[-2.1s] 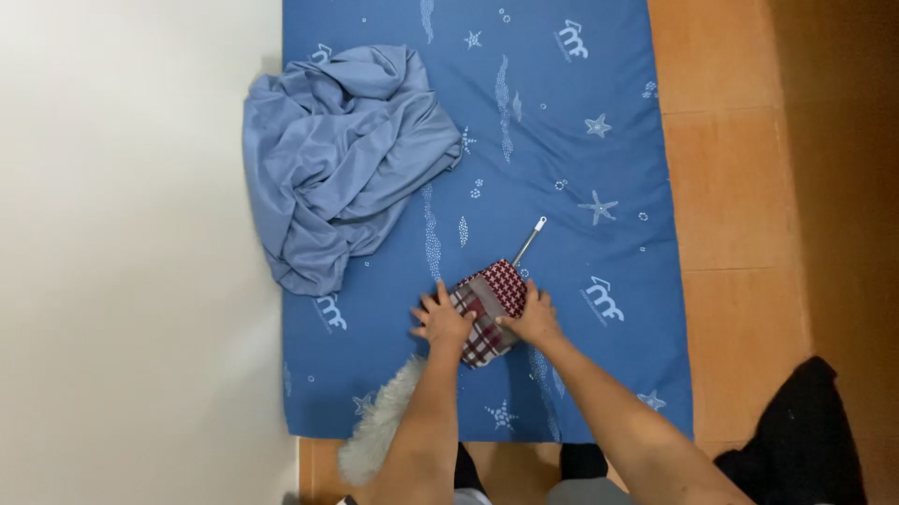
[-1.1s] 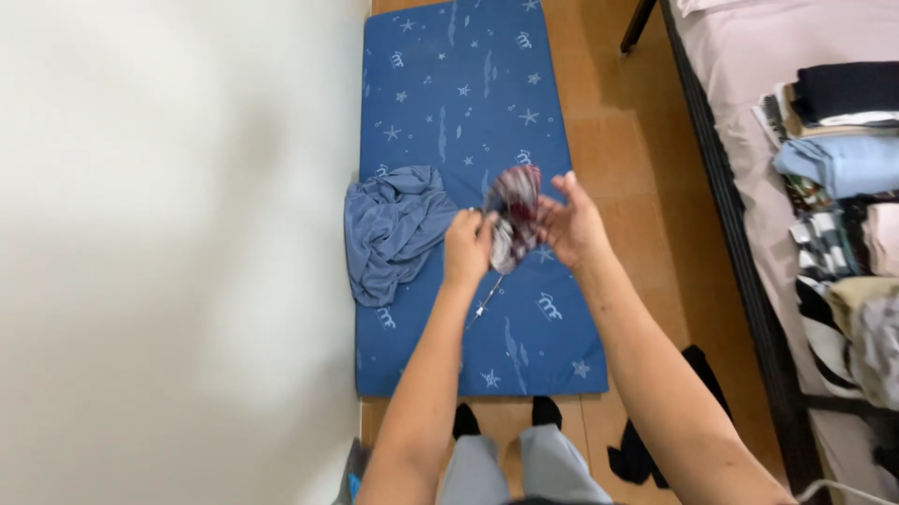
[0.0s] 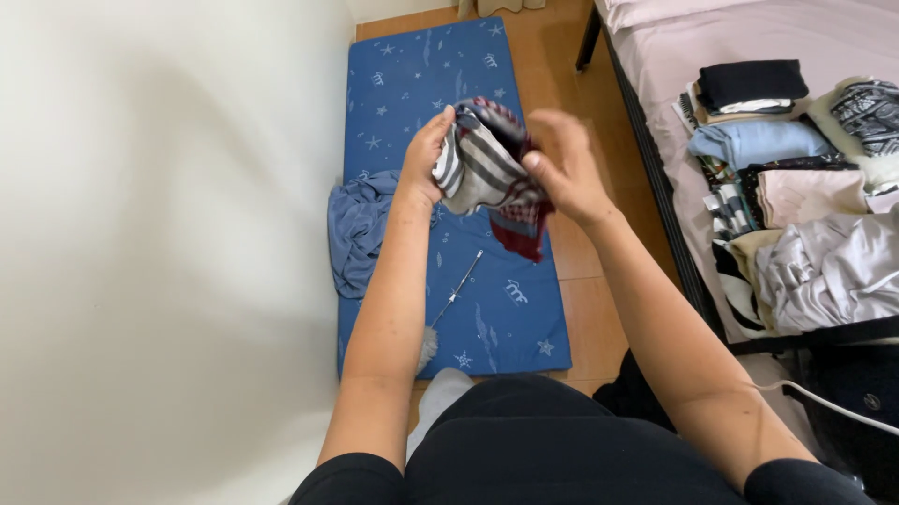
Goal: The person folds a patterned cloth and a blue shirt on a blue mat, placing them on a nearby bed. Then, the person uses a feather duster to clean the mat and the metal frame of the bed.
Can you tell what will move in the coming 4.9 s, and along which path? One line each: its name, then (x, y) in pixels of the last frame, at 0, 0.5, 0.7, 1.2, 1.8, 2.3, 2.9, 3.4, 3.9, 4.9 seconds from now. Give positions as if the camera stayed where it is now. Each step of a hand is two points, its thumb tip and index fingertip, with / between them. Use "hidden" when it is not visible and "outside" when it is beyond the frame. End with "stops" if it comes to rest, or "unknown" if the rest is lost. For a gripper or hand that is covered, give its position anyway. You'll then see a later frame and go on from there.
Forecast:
maroon and grey patterned cloth: (492, 168) (515, 179) (508, 160) (496, 164) (553, 153) (585, 139) (550, 132) (517, 164) (492, 132) (516, 119)
left hand: (447, 105)/(467, 112) (487, 114)/(496, 117) (439, 89)/(454, 88) (531, 94)/(524, 77) (462, 145)/(467, 138) (494, 117)/(505, 106) (487, 77)/(498, 50) (497, 75)/(503, 9) (482, 93)/(519, 28) (458, 28)/(495, 37)
right hand: (529, 159)/(539, 117) (545, 132)/(534, 120) (587, 113)/(572, 107) (539, 87)/(535, 86) outside/(644, 24) (684, 15)/(669, 12) (664, 32)/(663, 16) (542, 80)/(542, 83) (553, 91)/(562, 41) (567, 96)/(552, 81)

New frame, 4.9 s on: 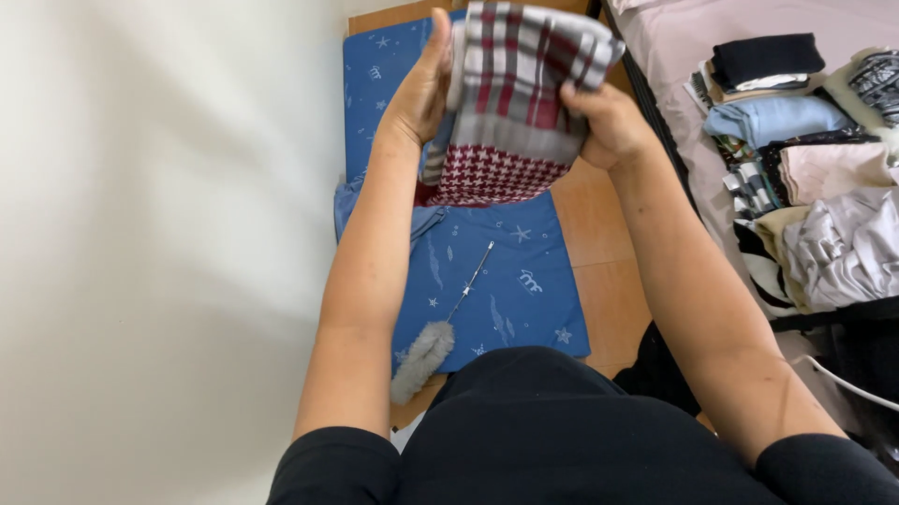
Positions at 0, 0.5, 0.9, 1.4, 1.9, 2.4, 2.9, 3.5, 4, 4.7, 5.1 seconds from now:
maroon and grey patterned cloth: (513, 109) (514, 165) (516, 127) (546, 161) (557, 198) (566, 149) (514, 150) (523, 157) (535, 175) (569, 184) (594, 185)
left hand: (452, 16)/(490, 26) (497, 127)/(503, 106) (486, 93)/(449, 48) (515, 109)/(521, 90) (566, 142)/(574, 128) (508, 138)/(526, 130) (494, 165)/(524, 144) (481, 142)/(536, 112) (487, 145)/(548, 115) (525, 137)/(589, 130) (514, 153)/(570, 159)
right hand: (563, 85)/(548, 71) (560, 115)/(555, 103) (564, 97)/(602, 67) (594, 122)/(604, 116) (562, 177)/(559, 155) (597, 114)/(581, 118) (543, 132)/(516, 123) (537, 155)/(566, 96) (537, 170)/(531, 132) (611, 155)/(605, 145) (642, 168)/(632, 180)

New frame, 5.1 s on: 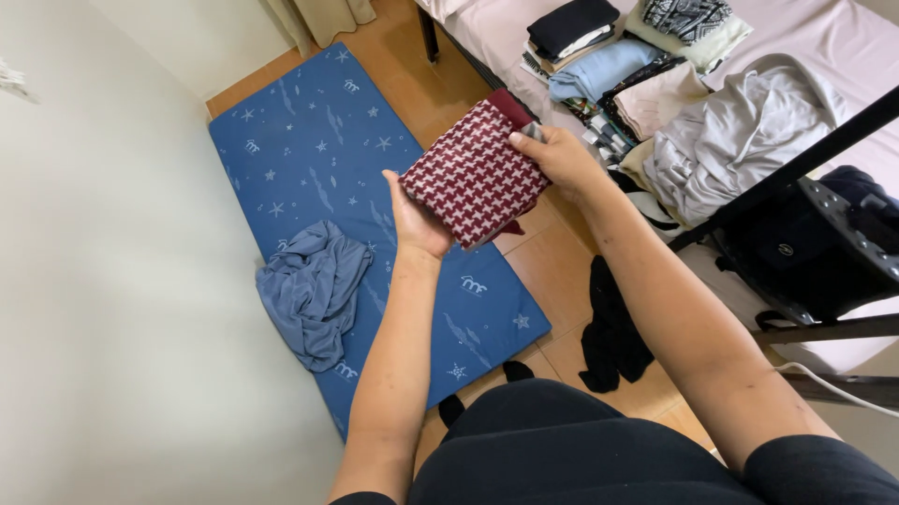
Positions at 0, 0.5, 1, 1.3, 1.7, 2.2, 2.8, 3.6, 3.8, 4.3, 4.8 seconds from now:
maroon and grey patterned cloth: (476, 171) (497, 167) (501, 165) (504, 161) (547, 111) (613, 54) (636, 64) (627, 73) (632, 85) (631, 76) (631, 76)
left hand: (387, 170)/(444, 155) (488, 196)/(444, 151) (495, 201)/(467, 148) (499, 195)/(472, 142) (542, 145)/(510, 95) (603, 79)/(581, 34) (634, 92)/(618, 55) (628, 89)/(620, 70) (616, 111)/(608, 90) (475, 150)/(453, 128) (346, 258)/(313, 244)
right hand: (512, 139)/(509, 152) (535, 133)/(528, 141) (536, 138)/(533, 149) (538, 136)/(533, 145) (576, 90)/(572, 102) (640, 41)/(645, 53) (664, 48)/(674, 29) (632, 65)/(651, 48) (632, 67)/(651, 51) (471, 146)/(476, 116) (345, 245)/(338, 217)

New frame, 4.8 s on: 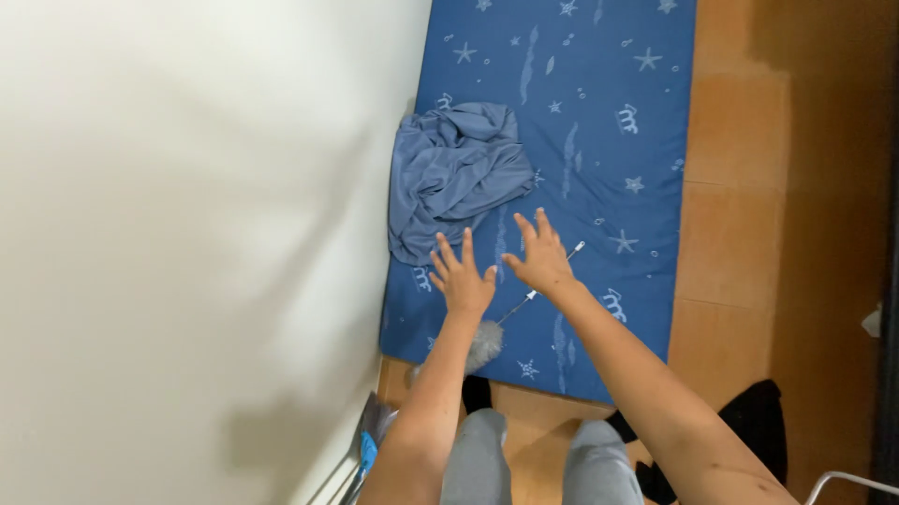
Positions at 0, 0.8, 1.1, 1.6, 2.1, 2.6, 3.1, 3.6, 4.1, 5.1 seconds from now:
crumpled blue shirt: (454, 171) (454, 171) (436, 167) (487, 218) (557, 241) (498, 258) (521, 269) (573, 331) (551, 304) outside
left hand: (496, 271)/(468, 229) (442, 237)/(419, 204) (434, 234)/(435, 232) (484, 239)/(492, 235) (453, 175)/(486, 175) (372, 327)/(446, 309) (394, 291)/(439, 263) (418, 302)/(465, 265) (450, 284)/(486, 241) (897, 99)/(894, 83)
right hand: (505, 258)/(521, 211) (479, 242)/(489, 212) (481, 237)/(494, 213) (537, 221)/(530, 241) (572, 217)/(550, 221) (564, 291)/(537, 266) (555, 383)/(526, 346) (766, 410)/(678, 356) (853, 375)/(704, 296) outside

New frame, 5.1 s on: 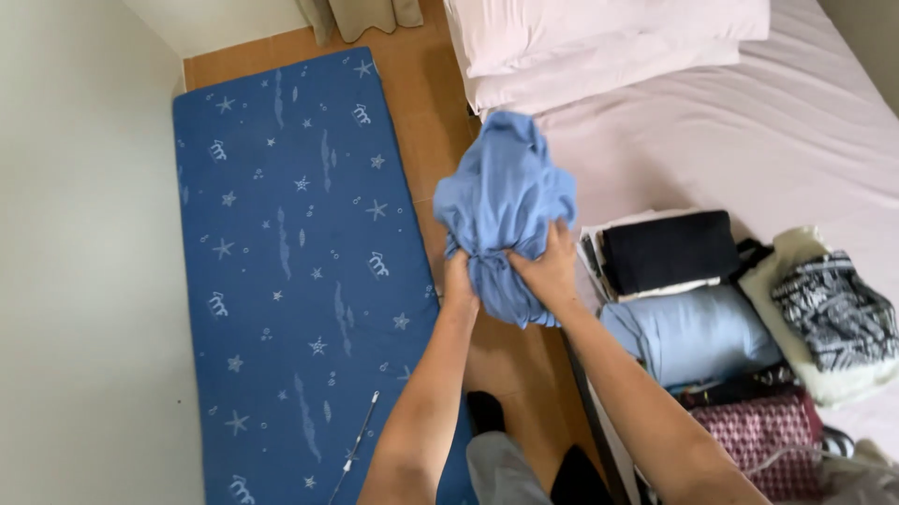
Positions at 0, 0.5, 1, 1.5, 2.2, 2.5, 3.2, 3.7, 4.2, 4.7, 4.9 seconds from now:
crumpled blue shirt: (506, 213) (611, 155) (618, 155) (596, 155) stops
grey feather duster: outside outside outside outside outside outside outside (267, 374) (278, 348) (261, 448) (289, 307)
left hand: (472, 240)/(476, 225) (579, 173)/(560, 173) (552, 193)/(537, 186) (407, 268)/(377, 255) (316, 448)/(285, 445) (327, 467)/(301, 464) (334, 465)/(310, 463) (323, 403)/(300, 397) (312, 415)/(288, 412) (306, 421)/(282, 422) (308, 407)/(284, 409)
right hand: (507, 255)/(546, 214) (598, 175)/(643, 139) (578, 183)/(621, 144) (411, 267)/(417, 219) (330, 437)/(301, 414) (346, 442)/(326, 421) (370, 437)/(365, 433) (359, 371)/(347, 366) (371, 349)/(357, 340) (369, 365)/(347, 371) (380, 326)/(370, 314)

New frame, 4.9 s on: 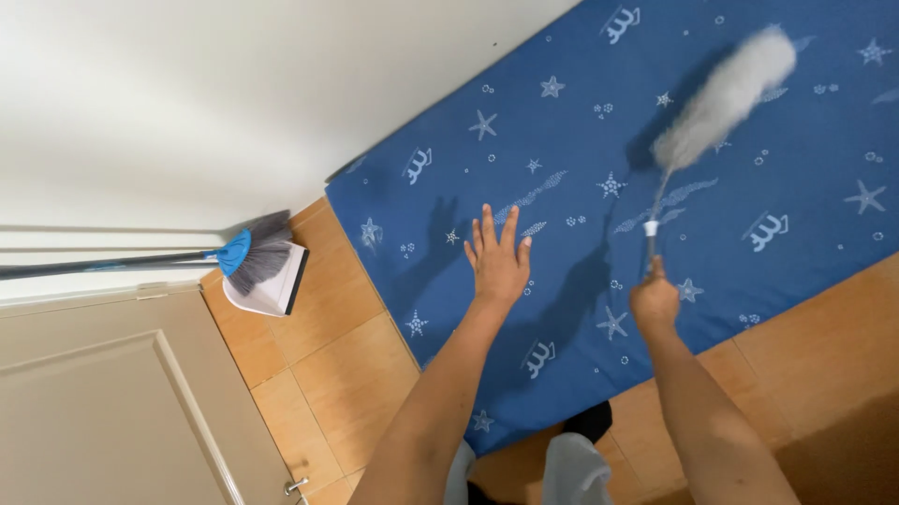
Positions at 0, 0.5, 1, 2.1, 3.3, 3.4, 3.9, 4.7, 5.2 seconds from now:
grey feather duster: (678, 147) (491, 198) (621, 125) (692, 80) (756, 57) (766, 41) (770, 7) outside outside
left hand: (527, 241)/(514, 208) (578, 246)/(574, 216) (729, 247)/(745, 196) (820, 145)/(814, 120) outside outside outside outside outside
right hand: (647, 278)/(658, 254) (632, 282)/(618, 260) (774, 267)/(758, 246) (867, 159)/(826, 148) outside/(878, 60) outside outside/(891, 39) outside outside

